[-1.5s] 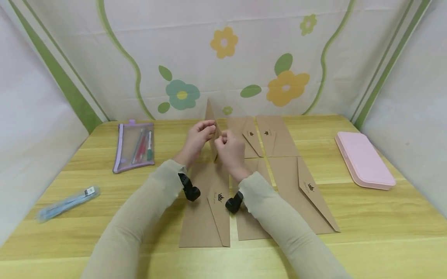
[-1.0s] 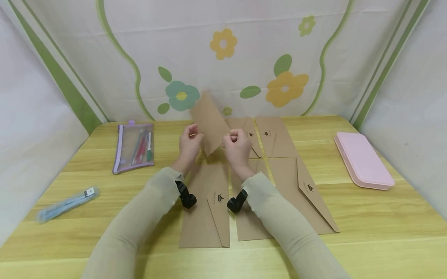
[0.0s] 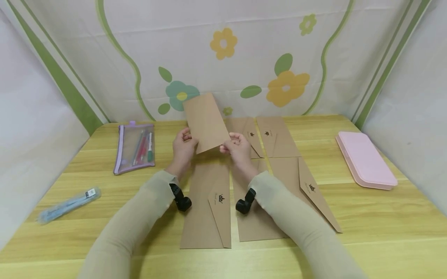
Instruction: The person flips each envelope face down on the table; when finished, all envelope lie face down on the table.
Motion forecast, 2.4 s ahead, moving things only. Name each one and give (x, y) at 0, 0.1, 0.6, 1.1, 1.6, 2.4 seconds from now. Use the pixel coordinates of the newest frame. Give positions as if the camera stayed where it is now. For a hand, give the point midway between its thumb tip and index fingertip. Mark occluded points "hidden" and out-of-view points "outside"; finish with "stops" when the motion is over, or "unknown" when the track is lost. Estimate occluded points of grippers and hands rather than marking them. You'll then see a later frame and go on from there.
brown paper envelope: (206, 122) (207, 125) (212, 133) (211, 139) stops
left hand: (193, 134) (193, 135) (195, 141) (194, 145) (193, 146) (196, 142)
right hand: (226, 139) (226, 138) (227, 143) (224, 150) (222, 152) (225, 142)

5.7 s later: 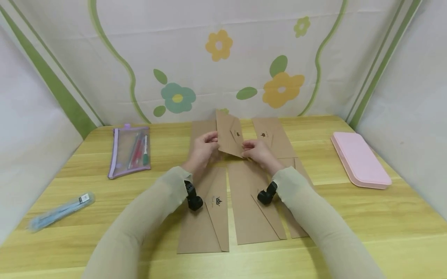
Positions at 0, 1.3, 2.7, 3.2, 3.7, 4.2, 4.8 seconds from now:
brown paper envelope: (230, 134) (222, 130) (228, 127) (227, 123) (232, 121) (232, 123) (236, 134)
left hand: (218, 139) (221, 125) (236, 127) (229, 133) (221, 136) (221, 140) (223, 143)
right hand: (243, 149) (229, 145) (239, 141) (244, 140) (248, 140) (246, 141) (250, 145)

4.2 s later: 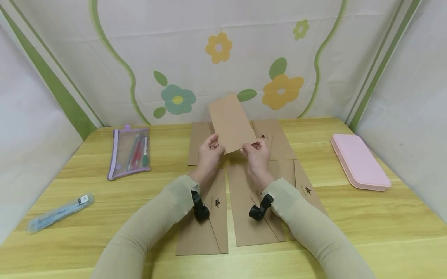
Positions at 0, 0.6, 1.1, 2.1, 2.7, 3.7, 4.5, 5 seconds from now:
brown paper envelope: (232, 124) (235, 135) (238, 139) stops
left hand: (221, 141) (223, 145) (225, 149) (225, 150) (235, 146) (256, 148) (263, 150) (265, 150)
right hand: (246, 143) (250, 146) (251, 151) (252, 152) (254, 147) (285, 142) (295, 149) (294, 150)

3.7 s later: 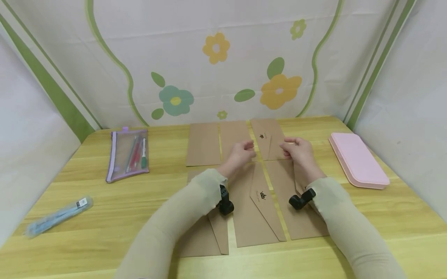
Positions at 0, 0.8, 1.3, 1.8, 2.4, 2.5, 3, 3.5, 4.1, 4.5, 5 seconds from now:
brown paper envelope: (271, 139) (271, 139) (271, 139) (268, 138) (263, 136) (263, 135) (256, 132) (253, 129) (252, 127) (254, 126) (257, 127)
left hand: (255, 148) (261, 150) (264, 150) (259, 146) (255, 143) (255, 142) (250, 139) (251, 134) (257, 130) (261, 128) (264, 126)
right hand: (284, 142) (293, 148) (292, 149) (290, 148) (283, 148) (281, 147) (273, 147) (267, 147) (265, 146) (264, 144) (264, 139)

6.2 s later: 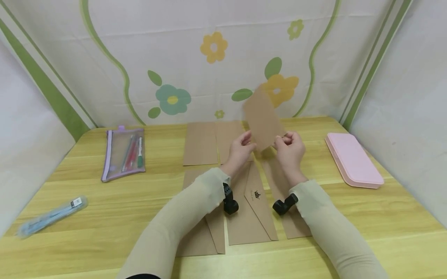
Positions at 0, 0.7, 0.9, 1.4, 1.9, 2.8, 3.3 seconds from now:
brown paper envelope: (263, 119) (267, 121) (266, 126) (268, 131) (268, 137) stops
left hand: (254, 137) (254, 140) (254, 140) (257, 143) (259, 147) (258, 148) (254, 146)
right hand: (281, 137) (284, 139) (286, 137) (286, 142) (288, 147) (286, 150) (282, 146)

